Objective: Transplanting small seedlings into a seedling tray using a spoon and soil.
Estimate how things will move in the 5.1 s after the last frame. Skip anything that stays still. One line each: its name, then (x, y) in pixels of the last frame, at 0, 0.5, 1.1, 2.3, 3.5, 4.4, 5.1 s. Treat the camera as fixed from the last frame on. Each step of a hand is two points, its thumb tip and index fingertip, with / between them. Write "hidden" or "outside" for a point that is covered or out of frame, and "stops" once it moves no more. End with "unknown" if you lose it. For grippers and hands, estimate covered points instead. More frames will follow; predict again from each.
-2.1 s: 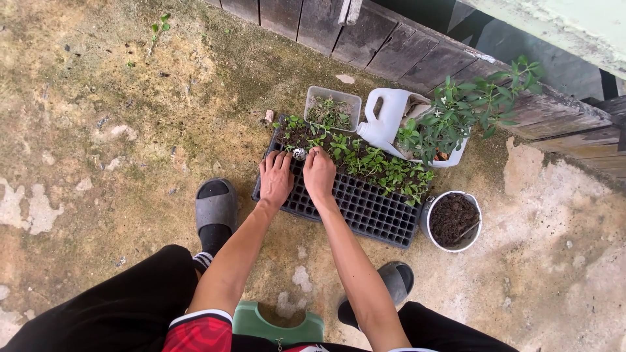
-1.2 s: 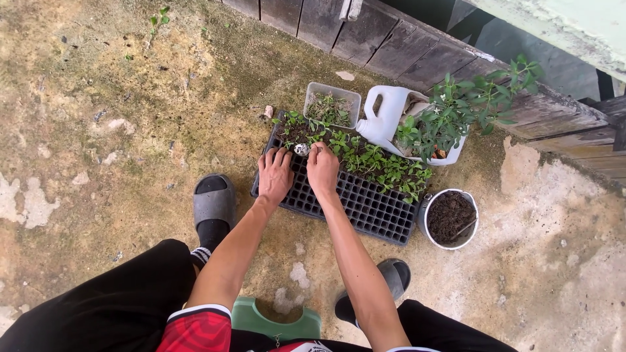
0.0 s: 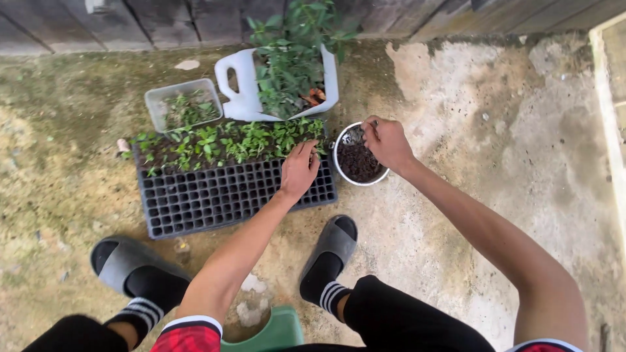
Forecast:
metal spoon: (358, 134) (365, 154) (359, 152) (183, 174) (170, 173) (175, 179) (263, 158)
left hand: (313, 153)/(317, 142) (340, 154)/(335, 143) (340, 156)/(335, 147) (160, 196)/(154, 191) (174, 201)/(161, 178) (172, 199)/(159, 179) (237, 179)/(239, 170)
right hand: (366, 128)/(362, 134) (368, 149)/(365, 151) (373, 149)/(366, 149) (195, 168)/(192, 169) (178, 168)/(176, 169) (185, 173)/(183, 176) (283, 156)/(274, 155)

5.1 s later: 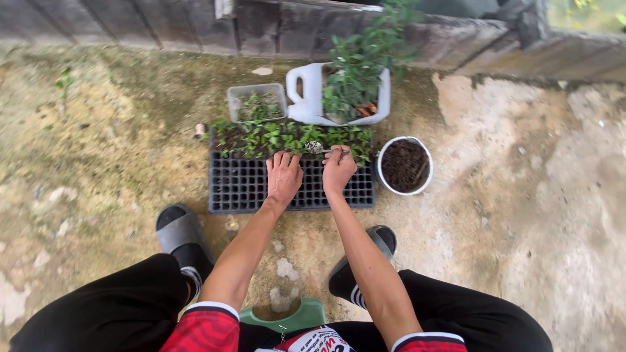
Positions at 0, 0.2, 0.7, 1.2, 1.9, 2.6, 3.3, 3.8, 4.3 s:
metal spoon: (322, 150) (375, 152) (402, 171) hidden hidden hidden hidden hidden hidden
left hand: (295, 166)/(298, 158) (328, 166)/(333, 158) (363, 160)/(365, 156) (276, 110)/(279, 104) (243, 117)/(243, 114) (232, 101)/(234, 99) (230, 102)/(233, 91) (237, 99)/(236, 90) (232, 103)/(233, 96)
right hand: (340, 150)/(332, 148) (391, 158)/(384, 155) (408, 169)/(405, 169) (333, 100)/(328, 103) (258, 115)/(257, 112) (261, 98)/(259, 95) (255, 98)/(249, 92) (242, 102)/(239, 93) (250, 94)/(246, 91)

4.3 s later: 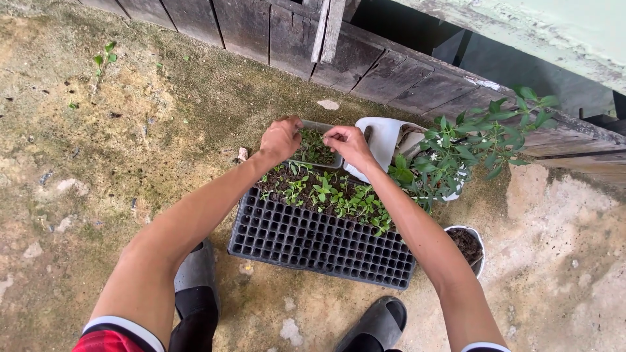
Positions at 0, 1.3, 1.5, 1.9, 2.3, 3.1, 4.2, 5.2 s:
metal spoon: hidden hidden hidden hidden hidden (463, 279) (341, 237) (291, 225)
small green seedling: (321, 138) (319, 129) (325, 125) (374, 157) (404, 227) (371, 234) (264, 214) (266, 209)
left hand: (300, 140)/(303, 132) (318, 133)/(319, 134) (324, 121)/(324, 132) (362, 168)/(370, 139) (393, 244)/(405, 215) (380, 242)/(375, 224) (268, 216)/(271, 210) (270, 211)/(270, 206)
right hand: (326, 142)/(323, 137) (322, 132)/(319, 125) (329, 129)/(328, 123) (379, 171)/(376, 156) (401, 247)/(403, 221) (465, 265)/(471, 267) (356, 238)/(346, 237) (296, 224)/(291, 227)

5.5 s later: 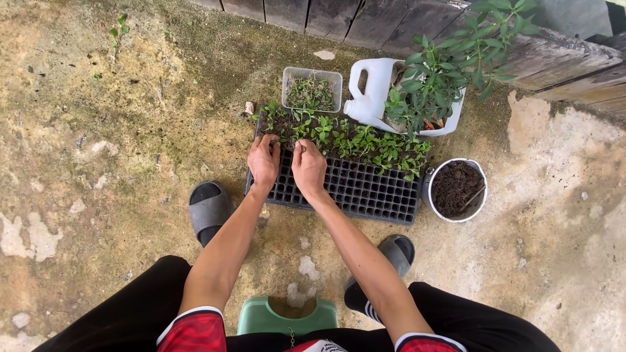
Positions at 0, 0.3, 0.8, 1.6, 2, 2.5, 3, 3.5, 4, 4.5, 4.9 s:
left hand: (277, 144)/(276, 139) (277, 145)/(278, 141) (277, 144)/(278, 140) (277, 147)/(276, 133) (281, 139)/(277, 129) stops
right hand: (298, 144)/(296, 150) (298, 142)/(296, 148) (289, 142)/(290, 148) (303, 139)/(300, 148) (299, 140)/(299, 148) (305, 139)/(302, 144) (313, 138)/(309, 143) (299, 140)/(298, 143) (309, 137)/(306, 142) (304, 139)/(301, 145) (299, 140)/(297, 142)

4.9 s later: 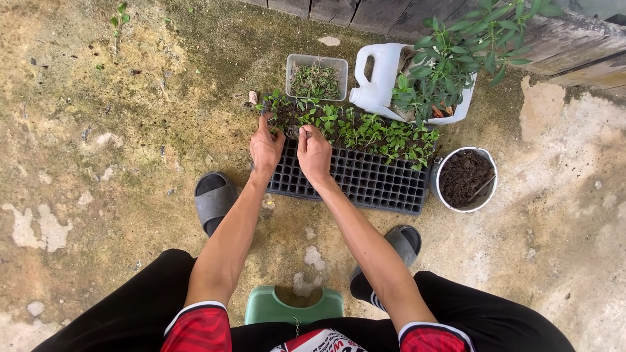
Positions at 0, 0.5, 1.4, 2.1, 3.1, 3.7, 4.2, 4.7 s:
right hand: (302, 131)/(300, 133) (283, 138)/(283, 135) (309, 129)/(305, 136) (314, 134)/(309, 139) (315, 131)/(309, 135) stops

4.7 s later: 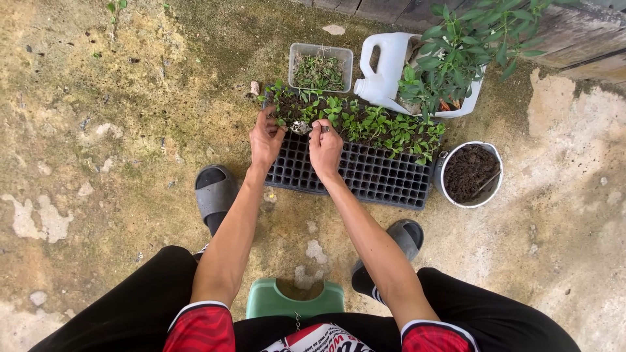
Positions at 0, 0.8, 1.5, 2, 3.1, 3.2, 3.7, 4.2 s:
metal spoon: (307, 128) (310, 127) (305, 127) hidden (309, 146) (308, 147) (362, 141) (474, 179)
left hand: (283, 130)/(275, 108) (283, 128)/(276, 111) (286, 129)/(281, 110) (286, 130)/(281, 108) (275, 130)/(268, 109) (276, 128)/(270, 107) (278, 112)/(277, 93) (412, 155)/(421, 151)
right hand: (317, 125)/(311, 128) (318, 124)/(313, 127) (308, 125)/(306, 128) (289, 125)/(286, 121) (321, 141)/(315, 140) (321, 144)/(317, 143) (387, 140)/(377, 141) (487, 184)/(482, 181)

